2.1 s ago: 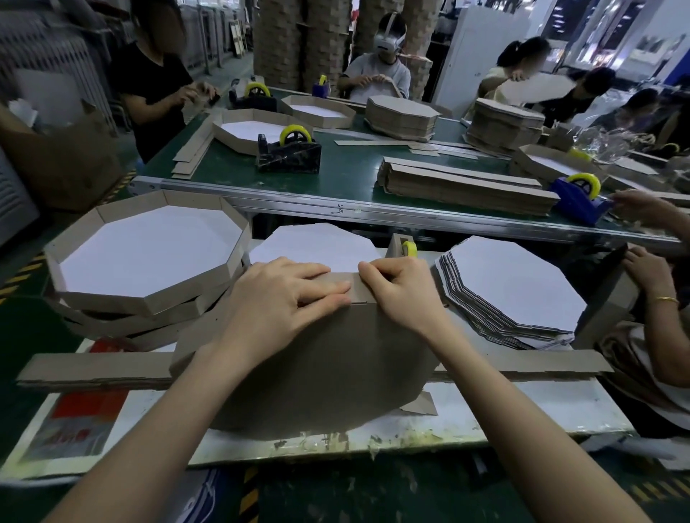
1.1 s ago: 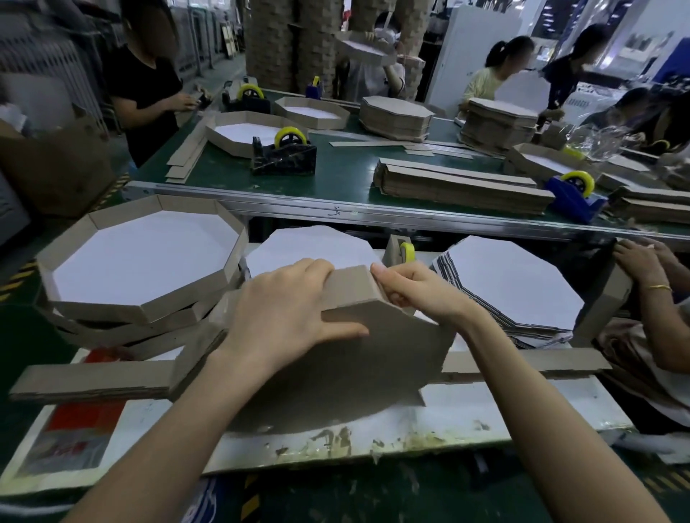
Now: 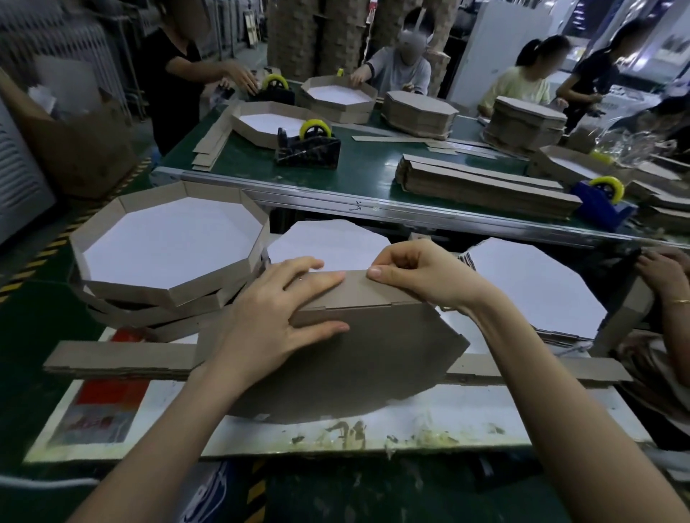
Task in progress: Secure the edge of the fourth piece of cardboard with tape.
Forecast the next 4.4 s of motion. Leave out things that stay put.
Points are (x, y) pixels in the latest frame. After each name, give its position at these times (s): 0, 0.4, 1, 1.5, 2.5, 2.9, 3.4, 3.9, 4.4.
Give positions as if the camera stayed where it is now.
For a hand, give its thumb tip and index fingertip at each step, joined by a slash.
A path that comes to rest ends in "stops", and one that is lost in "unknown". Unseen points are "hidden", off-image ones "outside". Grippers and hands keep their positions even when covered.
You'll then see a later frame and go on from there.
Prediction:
octagonal cardboard tray with folded rim strip: (332, 347) (343, 346) (362, 326) (374, 311) (369, 314) (369, 312) (371, 311) (369, 316) (355, 330)
left hand: (343, 321)/(338, 272) (359, 315)/(364, 281) (368, 292)/(373, 267) (368, 285)/(372, 263) (371, 290)/(373, 268) (373, 285)/(375, 266) (373, 285)/(376, 265) (375, 286)/(376, 263) (370, 256)/(363, 259)
right hand: (369, 268)/(369, 280) (382, 270)/(387, 283) (435, 275)/(435, 279) (427, 281)/(425, 283) (429, 294)/(425, 299) (434, 293)/(436, 298) (436, 303)/(436, 307) (414, 296)/(412, 298) (389, 225)/(381, 223)

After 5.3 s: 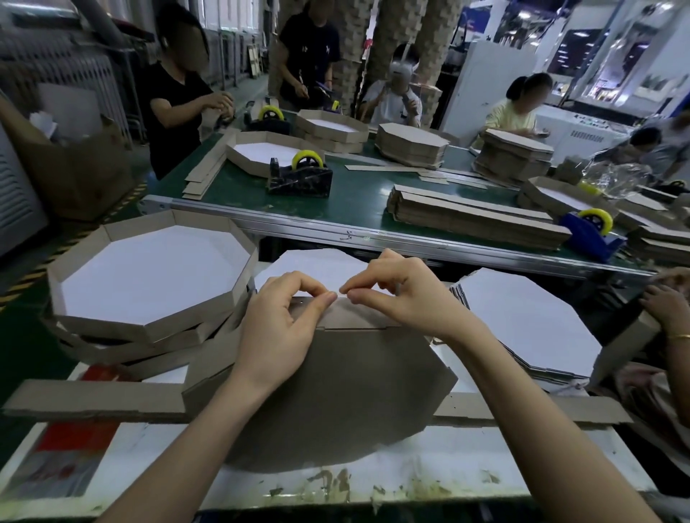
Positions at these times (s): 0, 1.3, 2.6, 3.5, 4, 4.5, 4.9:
octagonal cardboard tray with folded rim strip: (323, 383) (317, 402) (317, 402) (321, 401) stops
small piece of clear tape: (341, 293) (350, 334) (359, 347) (360, 350) hidden hidden hidden
left hand: (329, 292)/(329, 296) (338, 335)/(334, 297) (331, 332)/(347, 311) (338, 341)/(359, 322) (376, 344)/(374, 321) (364, 368)/(369, 285) (407, 364)/(369, 311)
right hand: (349, 293)/(340, 289) (366, 325)/(361, 332) (421, 326)/(408, 346) (373, 299)/(374, 323) (378, 301)/(373, 319) (379, 300)/(371, 314) (379, 303)/(378, 327)

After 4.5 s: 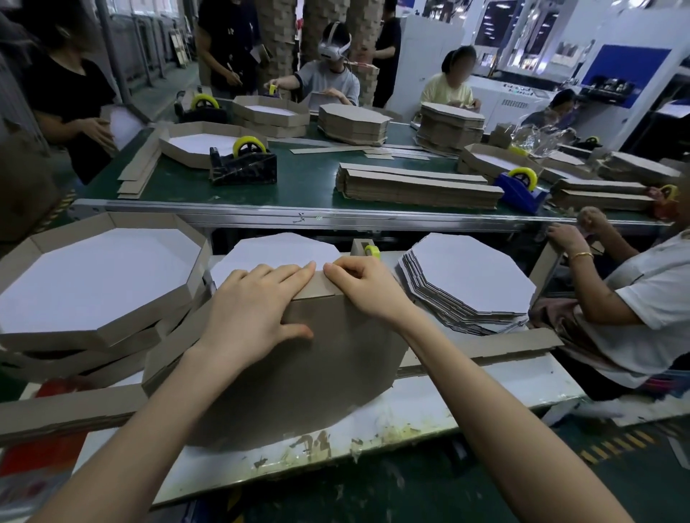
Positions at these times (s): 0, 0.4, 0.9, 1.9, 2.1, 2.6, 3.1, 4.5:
octagonal cardboard tray with folded rim strip: (284, 360) (287, 361) (302, 352) (300, 356) (309, 347) (325, 321) (329, 317) (318, 333)
left hand: (320, 326)/(315, 251) (359, 316)/(320, 275) (292, 335)/(256, 294) (304, 316)/(312, 289) (310, 306)/(316, 284) (309, 294)/(318, 272) (313, 286)/(319, 266) (312, 294)/(320, 279)
right hand: (327, 264)/(322, 278) (327, 266)/(329, 288) (328, 266)/(347, 286) (371, 233)/(361, 242) (391, 268)/(391, 274) (375, 290)/(382, 289) (378, 269)/(381, 276) (339, 259)/(341, 221)

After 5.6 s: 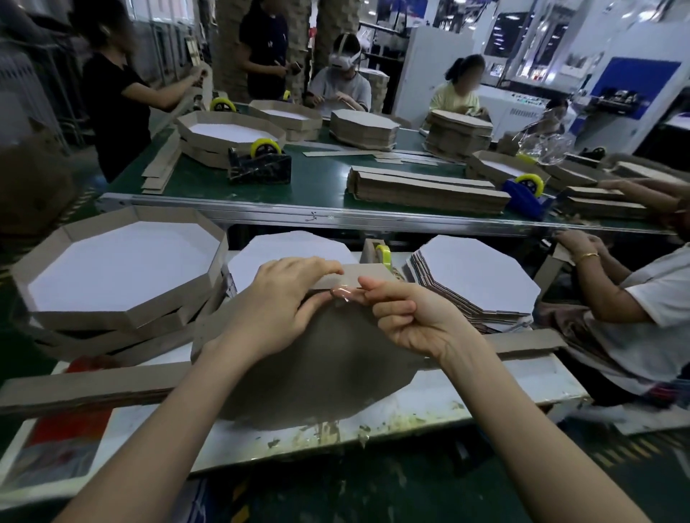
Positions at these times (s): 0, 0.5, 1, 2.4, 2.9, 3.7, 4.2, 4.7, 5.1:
octagonal cardboard tray with folded rim strip: (313, 347) (310, 345) (316, 342) (311, 342) (313, 344) (314, 342) (317, 343) (323, 343) (339, 330)
small piece of clear tape: (345, 293) (345, 298) (353, 224) (334, 287) (339, 294) hidden hidden hidden hidden
left hand: (328, 291)/(338, 268) (329, 293)/(329, 262) (332, 293)/(328, 259) (317, 285)/(327, 263) (325, 289)/(334, 267) (350, 275)/(348, 270) (338, 312)/(328, 259) (387, 312)/(360, 260) (323, 306)/(292, 256)
right hand: (367, 293)/(358, 286) (366, 306)/(350, 293) (377, 258)/(350, 239) (382, 336)/(380, 339) (347, 298)/(340, 267) (342, 301)/(349, 305) (350, 271)/(350, 252) (388, 266)/(376, 253) (380, 240)/(395, 269)

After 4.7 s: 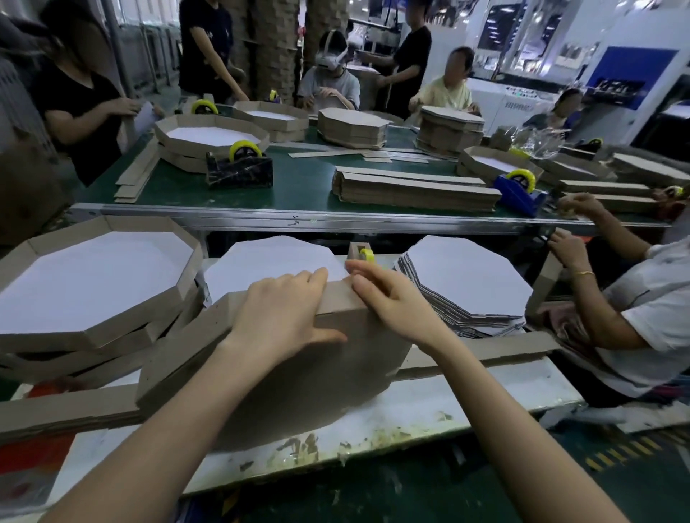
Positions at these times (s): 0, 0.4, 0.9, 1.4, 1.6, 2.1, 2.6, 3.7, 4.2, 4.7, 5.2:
octagonal cardboard tray with folded rim strip: (284, 364) (296, 353) (274, 368) (284, 366) (284, 361) (297, 338) (299, 319) (294, 327) (282, 350) (272, 363) (263, 367)
small piece of clear tape: hidden hidden hidden hidden hidden hidden hidden (378, 298) (334, 225) (305, 265) (306, 292)
left hand: (353, 329)/(326, 271) (274, 329)/(248, 271) (272, 340)/(244, 269) (289, 319)/(300, 296) (287, 316)/(297, 294) (282, 303)/(294, 284) (284, 291)/(290, 272) (287, 293)/(296, 276) (295, 299)/(297, 291) (305, 302)/(286, 266) (301, 302)/(292, 264)
right hand: (355, 278)/(343, 264) (342, 252)/(359, 282) (308, 285)/(313, 291) (319, 282)/(318, 290) (357, 240)/(350, 247) (375, 286)/(374, 291) (367, 283)/(366, 283) (375, 316)/(368, 316) (347, 231)/(337, 223) (330, 269)/(308, 265) (335, 299)/(310, 292)

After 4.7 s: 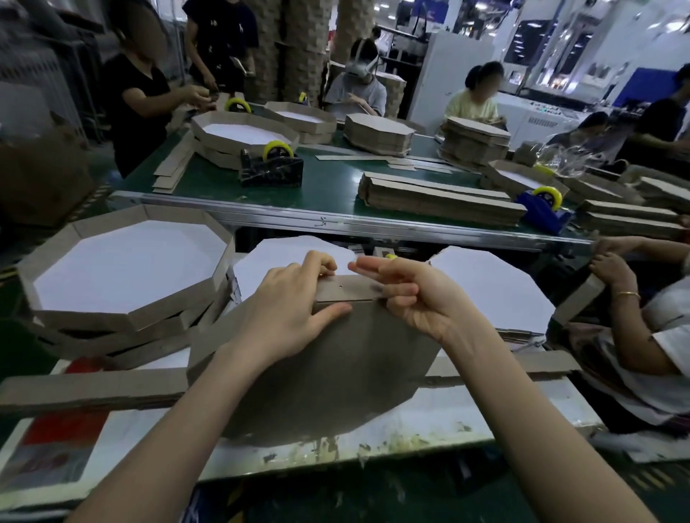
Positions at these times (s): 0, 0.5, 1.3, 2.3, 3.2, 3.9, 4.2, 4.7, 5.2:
octagonal cardboard tray with folded rim strip: (318, 359) (310, 362) (310, 364) (309, 357) (312, 357) (322, 356) (320, 356) (313, 355) (290, 341)
small piece of clear tape: (351, 266) (354, 293) (354, 313) hidden hidden hidden hidden hidden hidden
left hand: (353, 303)/(335, 267) (348, 302)/(342, 265) (350, 303)/(367, 282) (340, 301)/(355, 279) (372, 292)/(367, 282) (364, 314)/(350, 278) (353, 330)/(348, 262) (363, 330)/(342, 277) (310, 325)/(279, 270)
right hand: (375, 273)/(354, 267) (381, 302)/(358, 293) (383, 337)/(358, 322) (364, 314)/(357, 272) (361, 306)/(366, 317) (355, 305)/(361, 274) (356, 315)/(359, 270) (396, 293)/(380, 297) (351, 279)/(346, 290)

